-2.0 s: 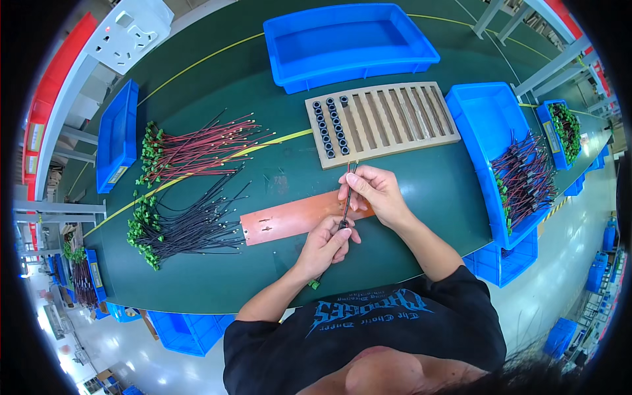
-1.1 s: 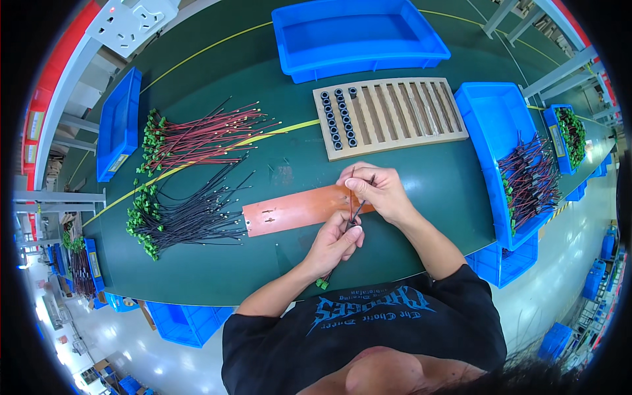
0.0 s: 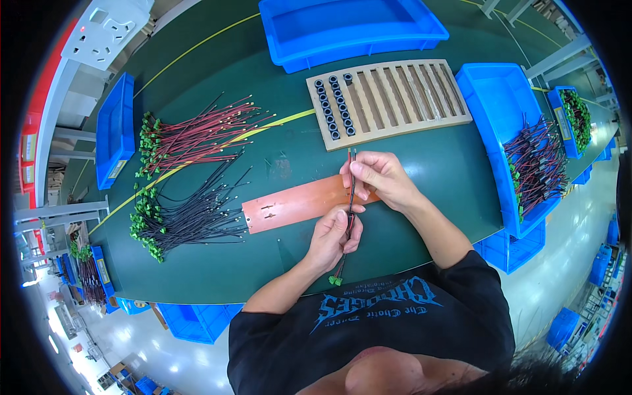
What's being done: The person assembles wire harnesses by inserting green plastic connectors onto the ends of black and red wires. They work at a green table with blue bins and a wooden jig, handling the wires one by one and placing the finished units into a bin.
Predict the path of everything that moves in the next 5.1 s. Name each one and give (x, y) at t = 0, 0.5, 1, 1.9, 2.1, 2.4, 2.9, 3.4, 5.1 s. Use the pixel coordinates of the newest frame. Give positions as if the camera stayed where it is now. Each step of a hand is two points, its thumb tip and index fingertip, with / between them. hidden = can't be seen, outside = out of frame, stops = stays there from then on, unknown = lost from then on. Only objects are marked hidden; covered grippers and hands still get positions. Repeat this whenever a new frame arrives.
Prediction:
left hand: (339, 212)/(361, 209) (336, 209)/(358, 211) (340, 212)/(360, 213) (344, 217)/(360, 210) (346, 219)/(362, 215) (347, 222)/(355, 226) (346, 215)/(350, 225) (365, 226)/(365, 223) (334, 204)/(364, 201)
right hand: (353, 165)/(342, 174) (357, 159)/(346, 171) (352, 166)/(343, 177) (359, 158)/(344, 175) (355, 158)/(342, 172) (360, 157)/(354, 175) (361, 159)/(372, 179) (356, 173)/(362, 191) (357, 157)/(346, 160)

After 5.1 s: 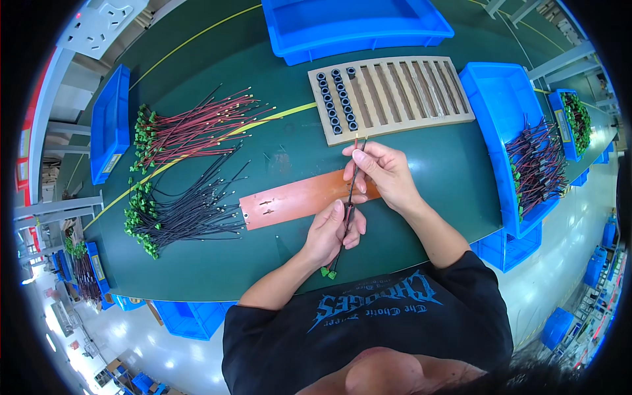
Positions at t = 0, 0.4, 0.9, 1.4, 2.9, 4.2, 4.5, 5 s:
red and black wire harness with ferrite core and green connectors: (348, 211) (351, 208) (583, 184) (547, 161) hidden hidden hidden hidden
black cylindrical ferrite core: (351, 72) (351, 72) (351, 72) (351, 72) (351, 72) (361, 66) (359, 66) (377, 176)
red and black wire pair with green connectors: hidden hidden hidden hidden hidden (161, 177) (82, 225) (309, 227)
left hand: (334, 200)/(365, 198) (345, 209)/(363, 204) (334, 206)/(348, 208) (337, 205)/(348, 210) (193, 111)/(195, 102) (139, 194)/(139, 187) (75, 224)/(75, 215) (331, 204)/(341, 205)
right hand: (358, 153)/(347, 156) (348, 178)/(344, 185) (597, 189)/(585, 176) (558, 148)/(557, 151) (354, 71)/(357, 64) (358, 67)/(362, 60) (357, 66)/(359, 58) (375, 167)/(361, 149)

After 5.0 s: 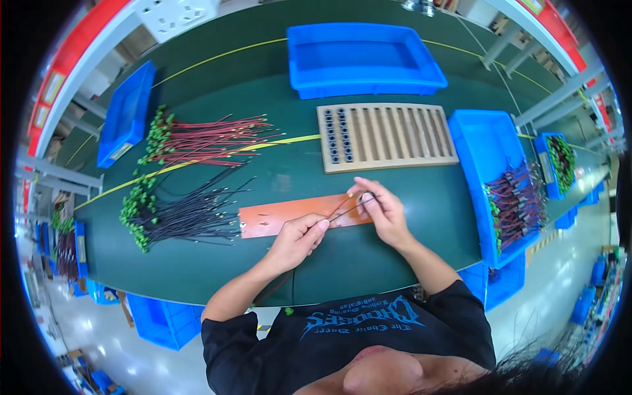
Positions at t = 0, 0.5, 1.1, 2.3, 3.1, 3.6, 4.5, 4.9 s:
black cylindrical ferrite core: (367, 198) (356, 206) (366, 191) (391, 180) (312, 209) (298, 214) (301, 210) (302, 209)
red and black wire pair with green connectors: (301, 242) (314, 253) (316, 256) (359, 214) (344, 201) (331, 209) stops
left hand: (324, 223)/(333, 227) (335, 230)/(346, 234) (334, 229)/(344, 237) (337, 234)/(343, 247) (277, 236)/(279, 230) (255, 218)/(256, 210) (256, 220)/(256, 213) (261, 254)/(251, 240)
right hand: (366, 195)/(356, 178) (363, 205)/(352, 190) (376, 195)/(368, 182) (406, 178)/(392, 165) (325, 209)/(315, 203) (309, 215)/(300, 207) stops

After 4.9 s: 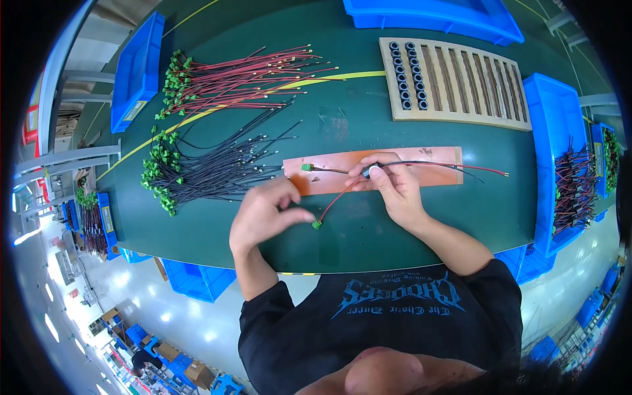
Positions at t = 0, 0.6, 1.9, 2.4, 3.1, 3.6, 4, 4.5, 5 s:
black cylindrical ferrite core: (369, 171) (371, 169) hidden (358, 168) (386, 165) (389, 154) (389, 152) (389, 160) (391, 161)
red and black wire pair with green connectors: (397, 163) (391, 164) (366, 140) (365, 137) (389, 152) (399, 141) (398, 146) (399, 160) (396, 152)
left hand: (309, 215)/(296, 200) (306, 191)/(303, 177) (347, 165)/(353, 138) (336, 142)/(338, 134) (355, 149)/(355, 144) (364, 150)/(362, 147) (365, 161)/(365, 161) (373, 168)/(376, 166) (373, 169)/(372, 165)
right hand: (374, 171)/(363, 162) (374, 171)/(364, 160) (351, 165)/(350, 164) (351, 165)/(348, 167) (386, 170)/(384, 156) (394, 157)/(391, 148) (397, 154)/(402, 149) (400, 157)/(403, 154) (400, 156)/(405, 155)

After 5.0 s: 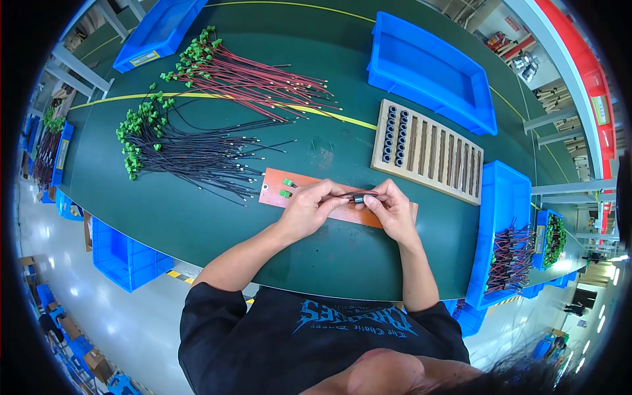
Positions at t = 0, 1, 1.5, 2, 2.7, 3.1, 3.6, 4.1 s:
black cylindrical ferrite core: (359, 199) (359, 196) (359, 199) (359, 198) (360, 198) (358, 204) (348, 208) (346, 203)
red and black wire pair with green connectors: (366, 194) (365, 192) (361, 203) (359, 203) (358, 200) (358, 210) (356, 214) (354, 200)
left hand: (343, 202)/(343, 198) (340, 201)/(336, 200) (337, 205)/(336, 203) (334, 204)/(333, 204) (335, 201)/(333, 201) (334, 210)/(335, 209) (334, 212)/(336, 211) (336, 207)/(331, 208)
right hand: (368, 198)/(372, 198) (364, 202)/(366, 191) (366, 203)/(370, 200) (366, 202)/(371, 200) (367, 203)/(371, 200) (366, 206)/(370, 202) (358, 211)/(363, 194) (360, 204)/(359, 195)

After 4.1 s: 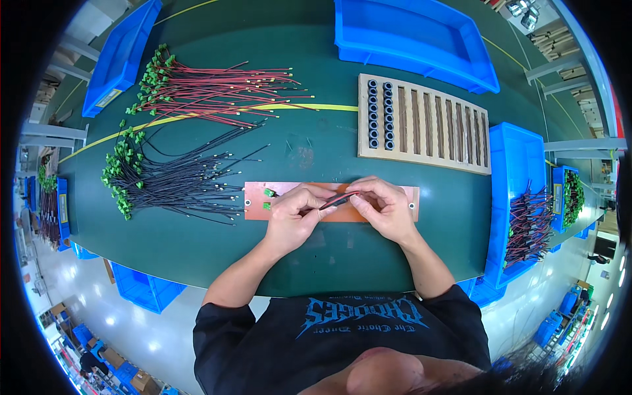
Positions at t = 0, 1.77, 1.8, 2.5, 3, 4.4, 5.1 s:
red and black wire pair with green connectors: (346, 196) (346, 194) (346, 194) (349, 202) (357, 200) stops
left hand: (328, 207)/(322, 209) (329, 209)/(328, 203) (329, 208)/(328, 202) (331, 215)/(329, 206) (349, 203)/(354, 192) (349, 208)/(349, 209) (349, 210)/(348, 211)
right hand: (353, 200)/(350, 189) (365, 190)/(359, 187) (368, 187)/(361, 185) (368, 193)/(363, 191) (380, 199)/(371, 195) (381, 192)/(367, 187) (374, 198)/(370, 201)

